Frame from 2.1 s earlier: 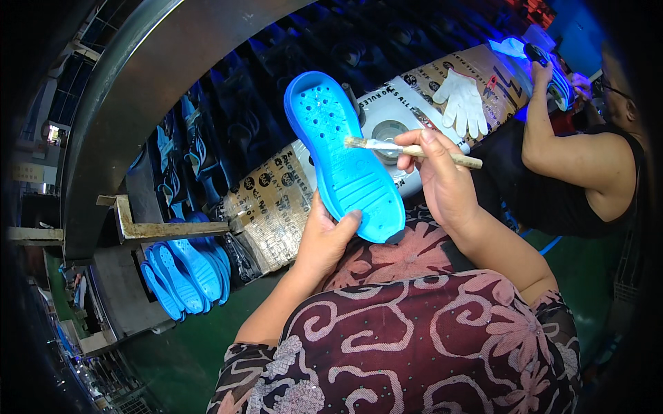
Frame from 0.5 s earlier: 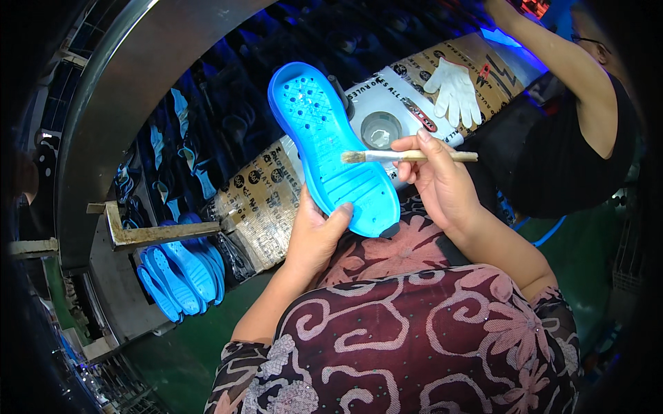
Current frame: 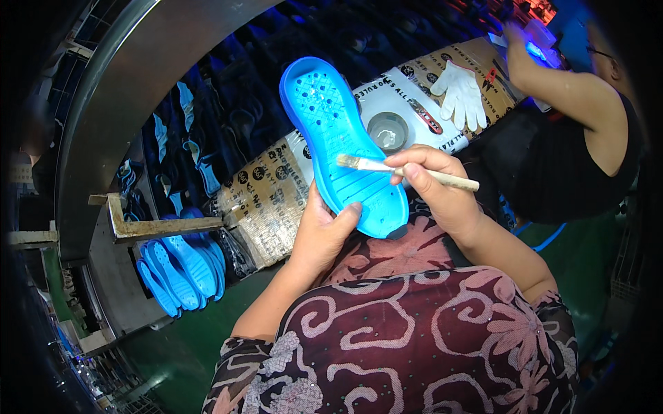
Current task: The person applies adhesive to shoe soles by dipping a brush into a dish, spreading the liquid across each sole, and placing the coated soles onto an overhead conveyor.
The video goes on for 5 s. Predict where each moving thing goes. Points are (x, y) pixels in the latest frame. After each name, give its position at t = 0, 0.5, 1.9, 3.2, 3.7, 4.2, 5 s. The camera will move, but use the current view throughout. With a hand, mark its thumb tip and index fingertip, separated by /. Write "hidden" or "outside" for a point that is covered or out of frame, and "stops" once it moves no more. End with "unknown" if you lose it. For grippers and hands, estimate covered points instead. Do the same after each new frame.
stacked pair of blue shoe soles: (341, 148) (336, 145) (304, 137) (311, 144) (307, 131) (310, 165) (309, 187)
wooden-handled brush: (407, 172) (403, 181) (426, 159) (417, 195) (443, 167) (432, 157) (425, 155)
left hand: (358, 204)/(339, 167) (356, 205)/(335, 165) (336, 189)/(308, 162) (337, 188)/(319, 163) (340, 187)/(311, 159) (319, 197)/(313, 179) (309, 215)/(316, 206)
right hand: (408, 166)/(387, 164) (400, 184)/(382, 177) (445, 137)/(418, 149) (399, 197)/(403, 194) (450, 138)/(428, 162) (447, 129)/(430, 150) (432, 144)/(415, 147)

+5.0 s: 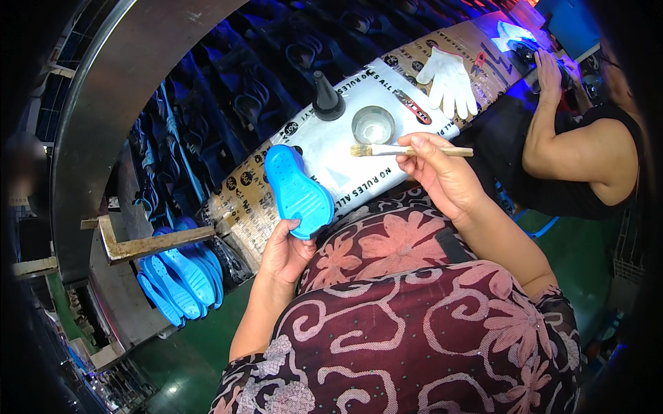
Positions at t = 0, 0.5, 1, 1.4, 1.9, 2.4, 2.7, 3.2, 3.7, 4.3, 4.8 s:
stacked pair of blue shoe soles: (296, 190) (293, 190) (289, 189) (290, 187) (252, 169) (255, 166) (250, 162) (248, 137) (237, 139) (239, 143) (230, 144)
wooden-handled brush: (411, 151) (418, 139) (416, 141) (426, 133) (428, 120) (391, 122) (398, 126) (401, 185) (402, 189) (392, 200) (402, 192)
left hand: (298, 219)/(305, 208) (293, 219)/(299, 213) (292, 217)/(299, 210) (296, 215)/(301, 209) (289, 204)/(275, 191) (288, 205)/(271, 191) (287, 201)/(271, 187) (301, 193)/(274, 173) (301, 201)/(270, 180) (306, 205)/(280, 184) (308, 205)/(282, 185)
right hand: (418, 139)/(401, 143) (417, 141)/(406, 132) (416, 145)/(406, 135) (429, 123)/(416, 128) (414, 110)/(407, 122) (374, 121)/(383, 122) (380, 122)/(387, 126) (380, 181)/(378, 184) (377, 185)/(381, 187) (369, 195)/(376, 195) (375, 192)/(378, 195)

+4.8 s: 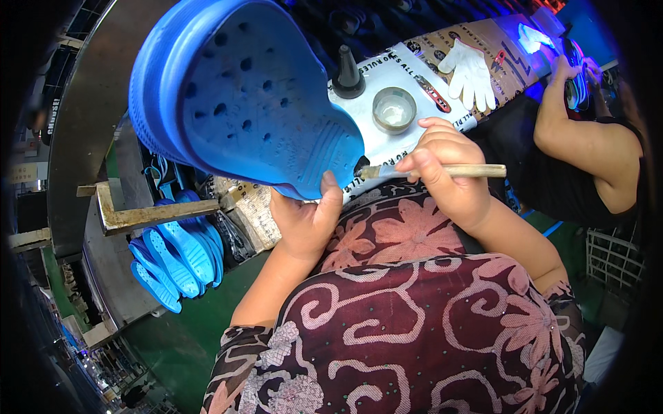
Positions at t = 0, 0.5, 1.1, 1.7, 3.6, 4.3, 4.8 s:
stacked pair of blue shoe soles: (251, 107) (249, 105) (248, 106) (253, 107) (231, 145) (263, 74) (427, 67)
wooden-handled brush: (432, 171) (431, 172) (430, 171) (439, 172) (425, 183) (471, 152) (488, 152)
left hand: (329, 178)/(303, 154) (329, 176)/(301, 151) (331, 179)/(306, 159) (328, 178)/(296, 150) (326, 178)/(316, 158) (328, 150)/(293, 123) (432, 180)/(405, 102)
right hand: (405, 168)/(406, 173) (412, 157)/(410, 170) (409, 154)/(408, 167) (414, 162)/(415, 169) (407, 180)/(407, 179) (463, 134)/(447, 146) (486, 135)/(470, 145)

